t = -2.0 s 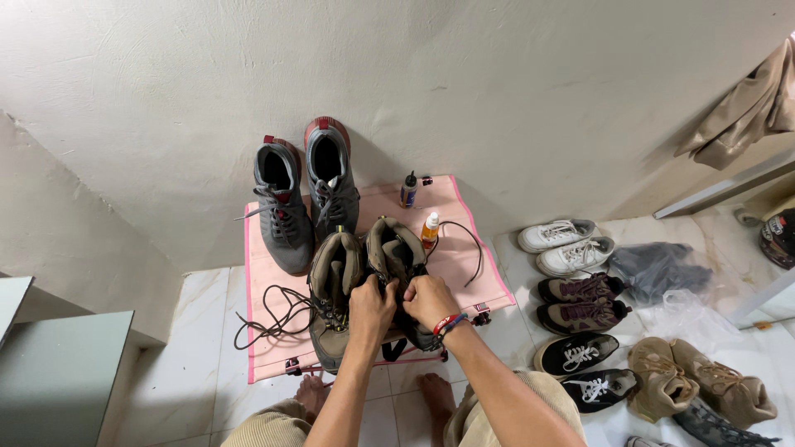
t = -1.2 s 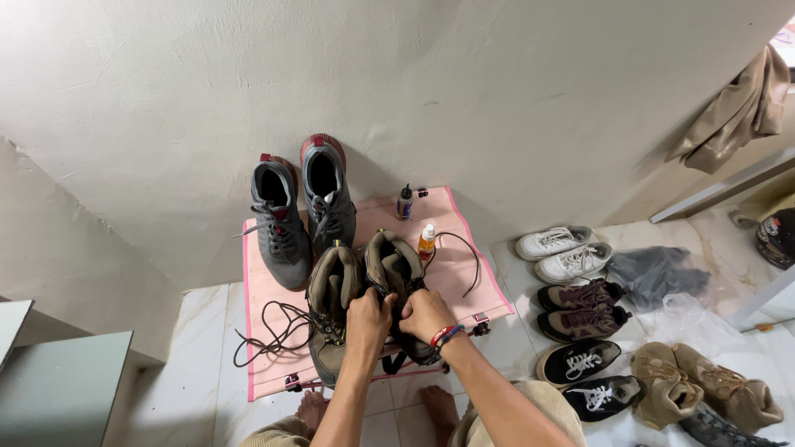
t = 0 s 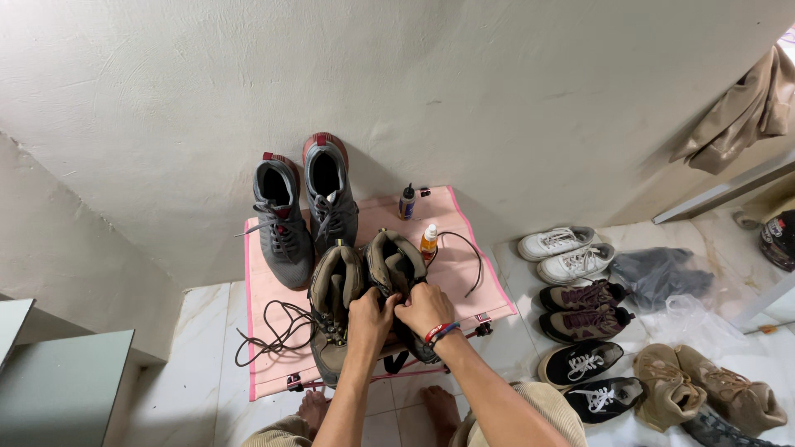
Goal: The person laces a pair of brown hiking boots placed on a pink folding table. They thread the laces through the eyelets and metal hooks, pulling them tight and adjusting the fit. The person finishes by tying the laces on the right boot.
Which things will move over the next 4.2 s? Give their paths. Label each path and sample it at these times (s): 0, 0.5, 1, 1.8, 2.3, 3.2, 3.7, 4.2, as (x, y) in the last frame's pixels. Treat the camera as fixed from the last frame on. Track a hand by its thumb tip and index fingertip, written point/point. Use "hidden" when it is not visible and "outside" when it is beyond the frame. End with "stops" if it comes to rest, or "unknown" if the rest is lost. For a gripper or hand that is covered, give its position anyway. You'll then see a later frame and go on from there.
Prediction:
dark boot lace: (463, 242) (457, 239) (456, 240) (438, 257) (437, 250) (436, 258) stops
left hand: (391, 294)/(382, 308) (396, 297)/(383, 308) (391, 296)/(378, 305) (386, 297)/(372, 300) (384, 298)/(374, 302) (385, 297)/(371, 300) (384, 301)/(369, 294) (382, 301)/(366, 287)
right hand: (401, 309)/(408, 313) (406, 294)/(408, 298) (396, 306)/(403, 308) (405, 295)/(421, 308) (406, 254)/(406, 265) (410, 318)/(404, 304) (409, 294)/(409, 298) (417, 264)/(420, 267)

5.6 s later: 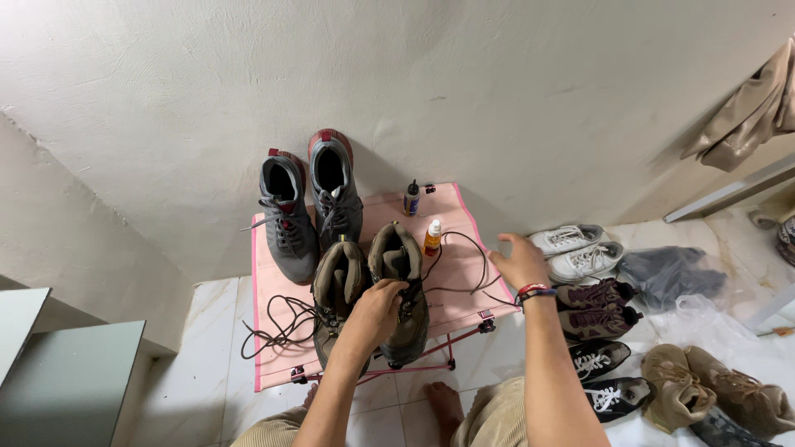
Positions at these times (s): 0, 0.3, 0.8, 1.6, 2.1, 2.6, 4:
dark boot lace: (460, 286) (443, 279) (446, 258) (424, 265) (431, 246) (400, 293) (388, 292)
left hand: (397, 295)/(407, 282) (393, 295)/(405, 283) (406, 316)/(405, 301) (370, 280)/(393, 263) (360, 285)/(379, 284) (345, 291)/(346, 309) (361, 313)/(365, 317)
right hand: (491, 252)/(499, 239) (430, 285)/(429, 269) (472, 223)/(474, 246) (475, 253)/(462, 227) (511, 221)/(494, 215) (444, 237)/(439, 233) (394, 278)/(391, 276)

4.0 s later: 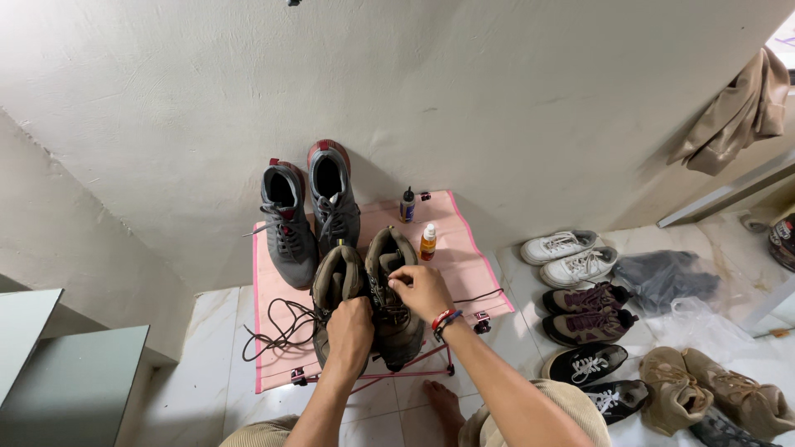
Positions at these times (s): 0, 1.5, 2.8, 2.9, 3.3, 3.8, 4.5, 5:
brown hiking boot: (394, 298) (394, 293) (403, 290) (403, 288) (402, 286) (401, 282) stops
dark boot lace: (385, 296) (384, 313) (406, 288) (401, 296) (403, 299) (402, 294) stops
left hand: (359, 316)/(363, 321) (378, 269)/(380, 254) (393, 266)/(391, 254) (398, 264)/(398, 248) (393, 278)/(394, 250) (393, 266)/(384, 239) (388, 266)/(378, 244) (385, 266)/(377, 244)
right hand: (390, 281)/(388, 280) (392, 317)/(391, 317) (410, 263)/(408, 262) (401, 283)/(402, 282) (410, 300)/(406, 299) (407, 295)/(404, 291) stops

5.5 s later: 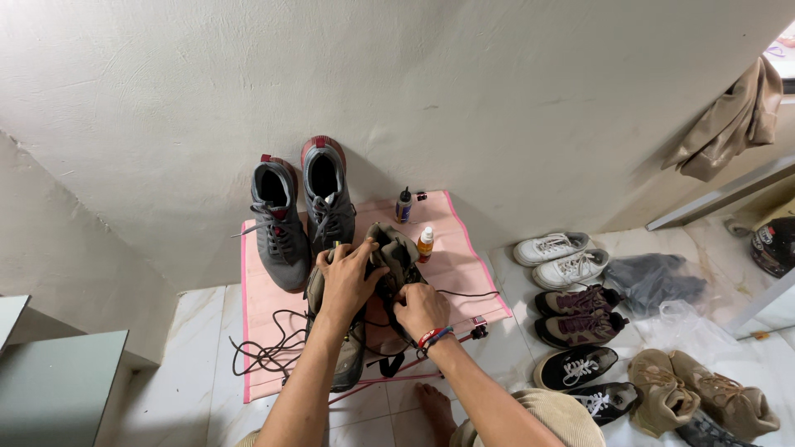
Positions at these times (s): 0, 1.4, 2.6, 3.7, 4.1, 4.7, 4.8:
dark boot lace: (396, 299) (410, 278) (385, 319) (391, 306) (393, 304) (398, 294) (397, 294)
left hand: (384, 273)/(375, 248) (387, 282)/(380, 246) (382, 281)/(379, 244) (366, 297)/(359, 306) (375, 295)/(362, 294) (384, 274)/(384, 240) (382, 273)/(380, 247)
right hand: (398, 305)/(399, 302) (433, 238)/(426, 242) (356, 374)/(376, 370) (411, 315)/(413, 312) (416, 308)/(418, 305) (405, 268)/(410, 273) (404, 270)/(409, 274)

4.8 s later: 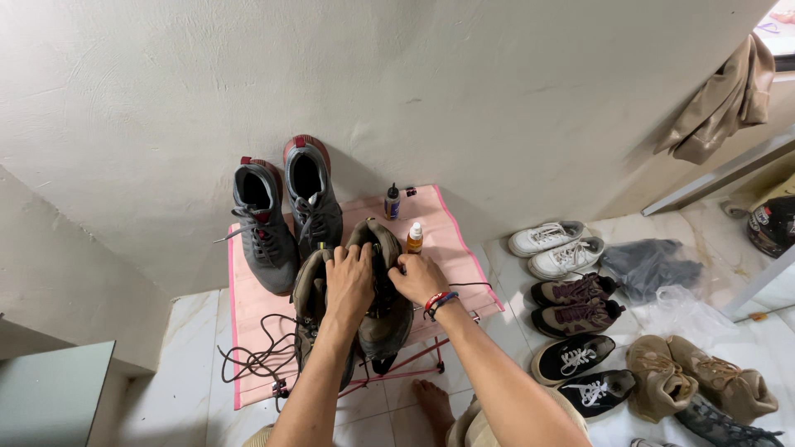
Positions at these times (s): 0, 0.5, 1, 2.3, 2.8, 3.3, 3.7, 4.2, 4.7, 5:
dark boot lace: (385, 294) (386, 297) (384, 299) (432, 241) (449, 246) (450, 292) (402, 271) (394, 272) stops
left hand: (370, 273)/(366, 247) (376, 286)/(372, 267) (376, 294)/(366, 263) (359, 270)/(371, 261) (361, 268)/(371, 262) (383, 309)/(388, 295) (389, 298)/(388, 273) (381, 288)/(385, 272) (393, 284)/(386, 281) (395, 286)/(386, 286)
right hand: (390, 270)/(396, 274) (395, 265)/(410, 276) (392, 272)/(407, 276) (499, 207)/(500, 238) (582, 199)/(575, 229) (484, 224)/(477, 215) (410, 267)/(401, 258) (400, 272)/(396, 267) (401, 271)/(394, 261) (395, 276)/(391, 266)

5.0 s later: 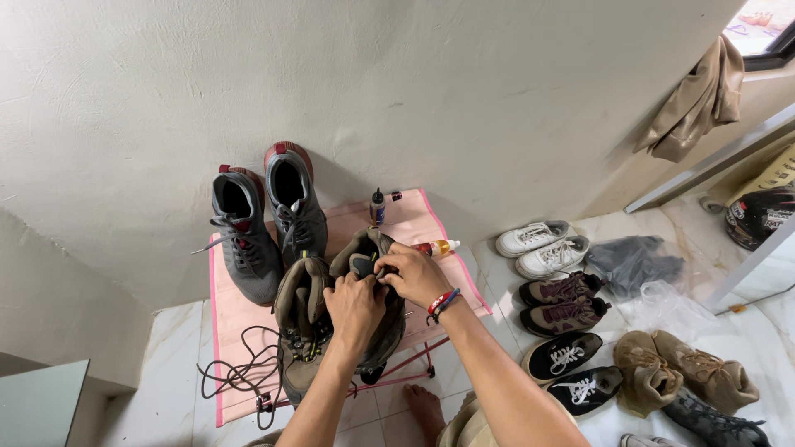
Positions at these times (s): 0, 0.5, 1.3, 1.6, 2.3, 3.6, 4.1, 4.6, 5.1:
dark boot lace: (379, 276) (406, 281) (397, 309) (394, 307) (389, 304) (375, 296) (378, 292) (366, 310) (366, 310)
left hand: (383, 291)/(374, 290) (377, 282)/(369, 292) (377, 278)/(364, 293) (376, 277)/(365, 295) (376, 278)/(365, 292) (362, 287)/(368, 293) (360, 281)/(367, 272) (323, 321)/(287, 310) (317, 334)/(277, 330)
right hand: (382, 281)/(378, 270) (412, 255)/(398, 252) (395, 313)/(392, 315) (392, 310)/(393, 312) (391, 306)/(391, 312) (376, 295)/(380, 294) (382, 289)/(383, 288) (385, 294)/(389, 293) (384, 295)/(387, 296)

